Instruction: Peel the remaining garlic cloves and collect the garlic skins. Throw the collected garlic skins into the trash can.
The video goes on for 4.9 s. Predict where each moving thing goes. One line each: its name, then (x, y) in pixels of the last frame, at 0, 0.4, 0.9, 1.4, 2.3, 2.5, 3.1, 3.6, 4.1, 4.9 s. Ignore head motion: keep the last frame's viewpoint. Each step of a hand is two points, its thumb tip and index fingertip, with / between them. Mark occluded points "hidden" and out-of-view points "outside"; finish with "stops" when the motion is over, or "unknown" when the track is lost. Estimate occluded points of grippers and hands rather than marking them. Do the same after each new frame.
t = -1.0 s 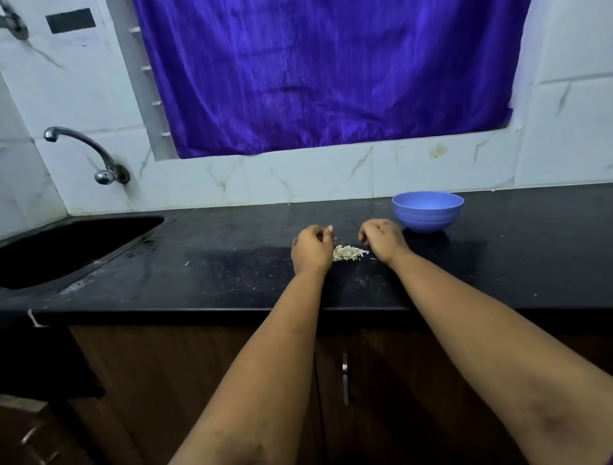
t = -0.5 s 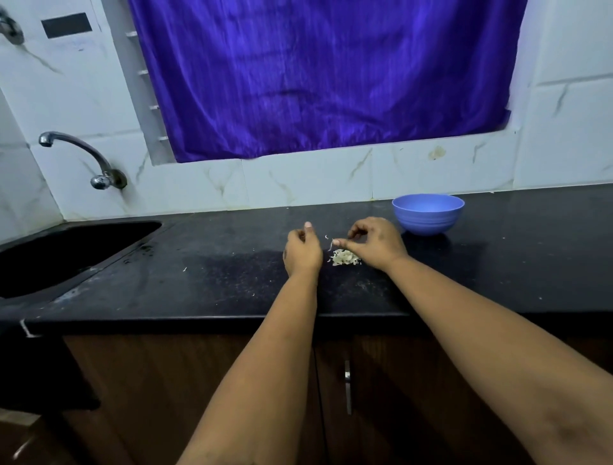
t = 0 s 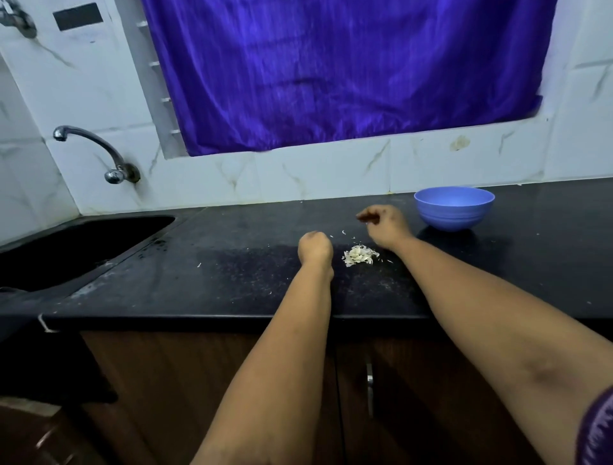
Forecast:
pile of garlic skins: (360, 255) (360, 255) (351, 259) (357, 262) (369, 270) (366, 270) (352, 276) (357, 313) (362, 361) (353, 353)
left hand: (321, 236)/(329, 235) (326, 228)/(330, 235) (319, 230)/(321, 232) (347, 233)/(350, 243) (414, 357)/(426, 365) (396, 358)/(437, 375) unknown
right hand: (368, 225)/(357, 224) (347, 218)/(351, 234) (329, 240)/(324, 244) (356, 245)/(360, 260) (381, 245)/(392, 255) (358, 257)/(375, 249) (340, 287)/(333, 272) (342, 310)/(335, 305) (361, 346)/(340, 342) (332, 336)/(327, 312)

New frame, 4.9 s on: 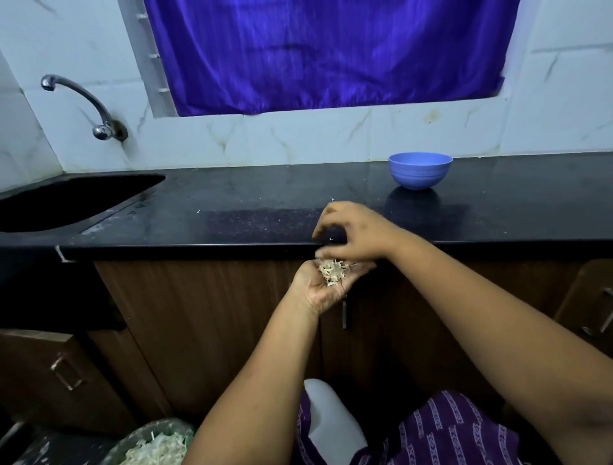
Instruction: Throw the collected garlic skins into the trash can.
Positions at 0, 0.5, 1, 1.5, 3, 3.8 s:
pile of garlic skins: (333, 271) (324, 273) (323, 274) (348, 282) (313, 274) (184, 308)
left hand: (337, 260)/(364, 262) (328, 268)/(356, 275) (326, 258)/(352, 251) (349, 278)/(378, 285) (314, 265)/(343, 270) (189, 286)/(200, 272)
right hand: (318, 252)/(314, 237) (308, 219)/(315, 212) (332, 255)/(292, 247) (364, 224)/(396, 207) (287, 233)/(292, 221) (128, 258)/(171, 278)

